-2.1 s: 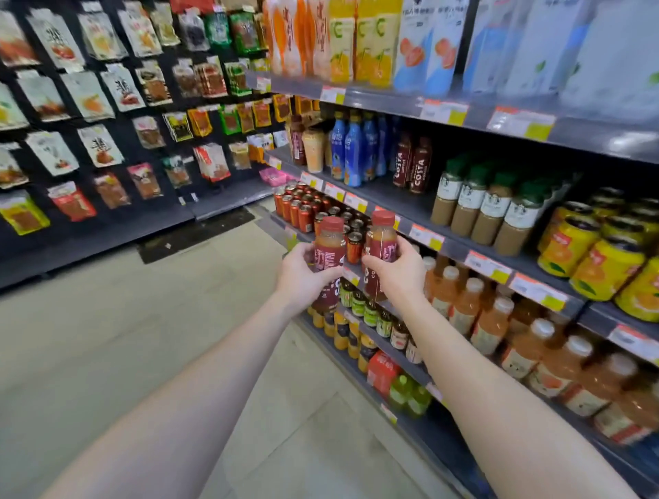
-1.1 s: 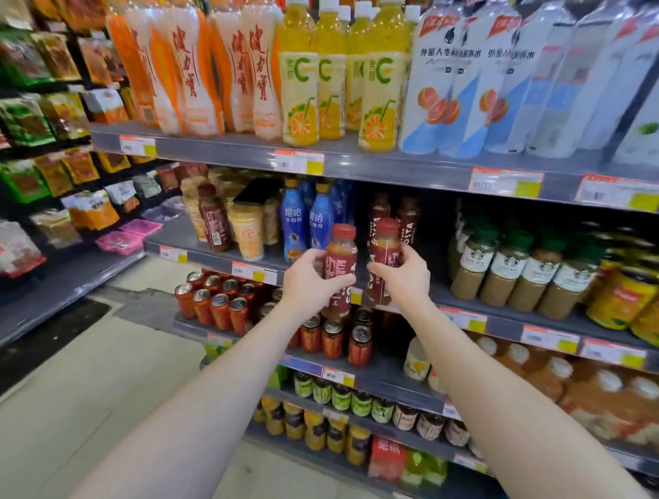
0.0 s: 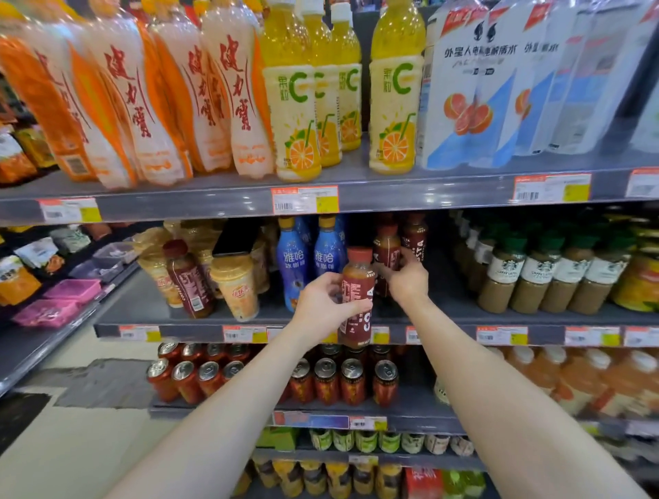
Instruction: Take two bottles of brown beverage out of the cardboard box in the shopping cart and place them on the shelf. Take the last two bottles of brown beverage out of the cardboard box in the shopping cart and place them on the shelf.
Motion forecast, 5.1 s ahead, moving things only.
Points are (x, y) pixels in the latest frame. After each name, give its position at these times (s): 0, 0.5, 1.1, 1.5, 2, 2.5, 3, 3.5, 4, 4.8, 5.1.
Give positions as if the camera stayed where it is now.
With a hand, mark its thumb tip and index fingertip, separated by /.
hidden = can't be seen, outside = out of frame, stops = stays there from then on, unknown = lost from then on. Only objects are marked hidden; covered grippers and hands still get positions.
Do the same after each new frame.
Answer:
brown Costa coffee bottle: (357, 296) (382, 288) (423, 266) (419, 257) (416, 255) (415, 258) (415, 258) hidden hidden hidden hidden
left hand: (369, 305)/(350, 285) (396, 294)/(377, 274) (428, 277)/(422, 263) (415, 274)/(412, 265) (413, 278)/(411, 265) (445, 314)/(441, 299) outside outside outside outside outside
right hand: (373, 265)/(392, 253) (404, 271)/(398, 269) (419, 271)/(419, 262) (412, 266)/(423, 252) (411, 264)/(421, 252) (470, 305)/(474, 290) outside outside outside outside outside

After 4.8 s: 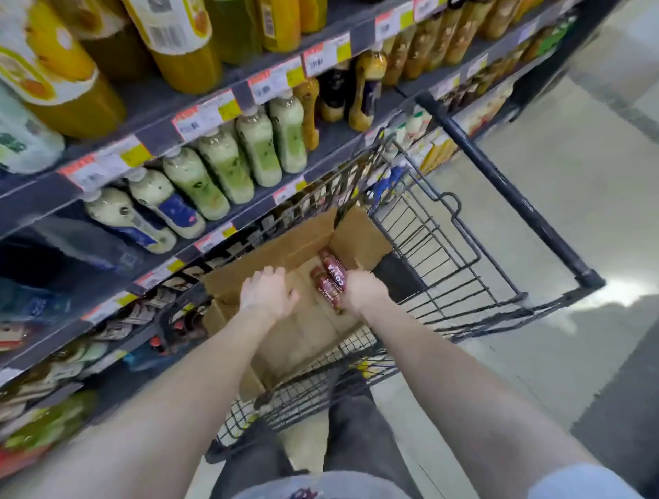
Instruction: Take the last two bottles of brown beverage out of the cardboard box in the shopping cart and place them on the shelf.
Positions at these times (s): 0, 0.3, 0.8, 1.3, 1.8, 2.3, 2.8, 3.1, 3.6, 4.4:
brown Costa coffee bottle: (326, 288) (326, 288) (326, 288) (326, 288) (316, 304) (297, 301) (236, 293) (119, 359) hidden hidden
brown Costa coffee bottle: (335, 271) (335, 271) (335, 271) (329, 273) (324, 282) (321, 279) (278, 259) (190, 336) hidden hidden
left hand: (295, 289)/(280, 279) (321, 280)/(304, 272) (313, 293)/(299, 290) (322, 283)/(308, 291) (322, 289)/(305, 296) (310, 290)/(287, 289) (254, 288)/(224, 276) (141, 358)/(84, 335) unknown
right hand: (340, 292)/(348, 288) (343, 270)/(348, 270) (331, 274)/(341, 273) (333, 279)/(334, 276) (317, 284)/(325, 279) (312, 283)/(323, 272) (263, 273)/(279, 247) (178, 345)/(193, 302) unknown

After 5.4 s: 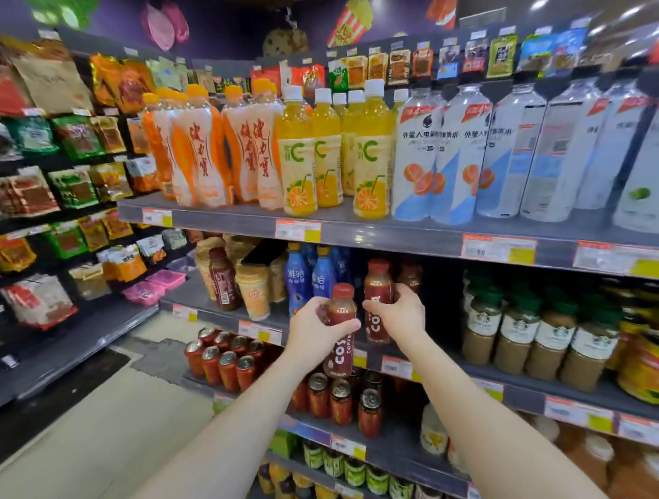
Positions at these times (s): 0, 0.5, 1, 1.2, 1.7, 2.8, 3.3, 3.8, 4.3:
brown Costa coffee bottle: (340, 331) (334, 323) (348, 321) (371, 319) (408, 310) stops
brown Costa coffee bottle: (378, 301) (355, 298) (358, 282) (358, 282) (369, 292) (374, 302) stops
left hand: (359, 322)/(338, 306) (350, 322)/(338, 303) (365, 317)/(352, 297) (388, 315)/(376, 297) (381, 302)/(370, 298) (386, 325)/(365, 312) (339, 321)/(324, 318) (307, 306)/(286, 292) (305, 309)/(295, 293)
right hand: (364, 301)/(380, 292) (361, 304)/(376, 295) (385, 322)/(390, 315) (380, 343)/(383, 319) (398, 315)/(416, 304) (396, 318)/(415, 308) (370, 329)/(376, 329) (309, 309)/(336, 301) (315, 311)/(335, 300)

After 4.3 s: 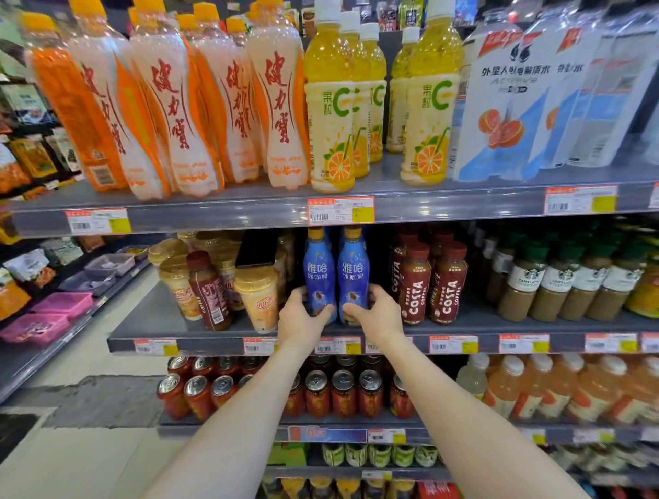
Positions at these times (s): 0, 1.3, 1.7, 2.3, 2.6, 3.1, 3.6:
left hand: (332, 306)/(310, 290) (371, 314)/(361, 307) (422, 302)/(390, 281) (422, 300)/(400, 288) (421, 299)/(400, 288) (422, 304)/(399, 290) (411, 317)/(393, 295)
right hand: (345, 306)/(360, 287) (410, 301)/(411, 304) (434, 305)/(453, 292) (430, 304)/(449, 289) (430, 304)/(447, 289) (431, 304)/(447, 289) (442, 316)/(454, 303)

